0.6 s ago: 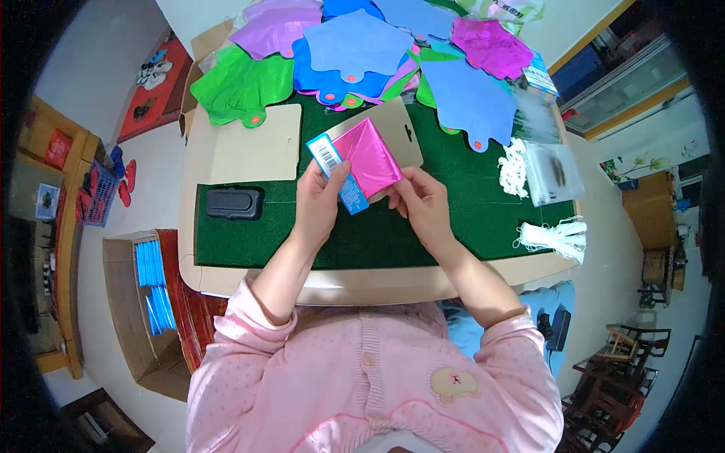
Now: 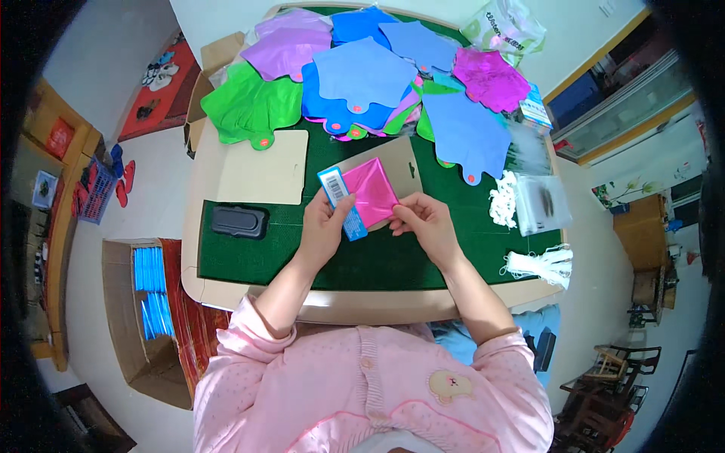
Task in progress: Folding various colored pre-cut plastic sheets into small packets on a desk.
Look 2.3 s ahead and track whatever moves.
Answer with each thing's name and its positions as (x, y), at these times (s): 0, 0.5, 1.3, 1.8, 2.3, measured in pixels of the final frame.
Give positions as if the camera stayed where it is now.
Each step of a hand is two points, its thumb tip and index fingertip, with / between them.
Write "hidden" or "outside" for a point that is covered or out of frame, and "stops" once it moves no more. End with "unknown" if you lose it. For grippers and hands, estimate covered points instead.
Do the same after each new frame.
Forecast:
folded shiny pink plastic sheet: (372, 193) (377, 197) (389, 219) (386, 218) (384, 216)
brown cardboard card with blue barcode flap: (373, 186) (375, 193) (392, 213) stops
left hand: (350, 195)/(352, 183) (360, 203)/(364, 194) (372, 214)/(377, 208) (369, 214)/(369, 215) (369, 215)/(368, 215)
right hand: (395, 208)/(391, 210) (391, 201)/(390, 202) (389, 198)/(389, 190) outside/(547, 446) outside/(543, 448)

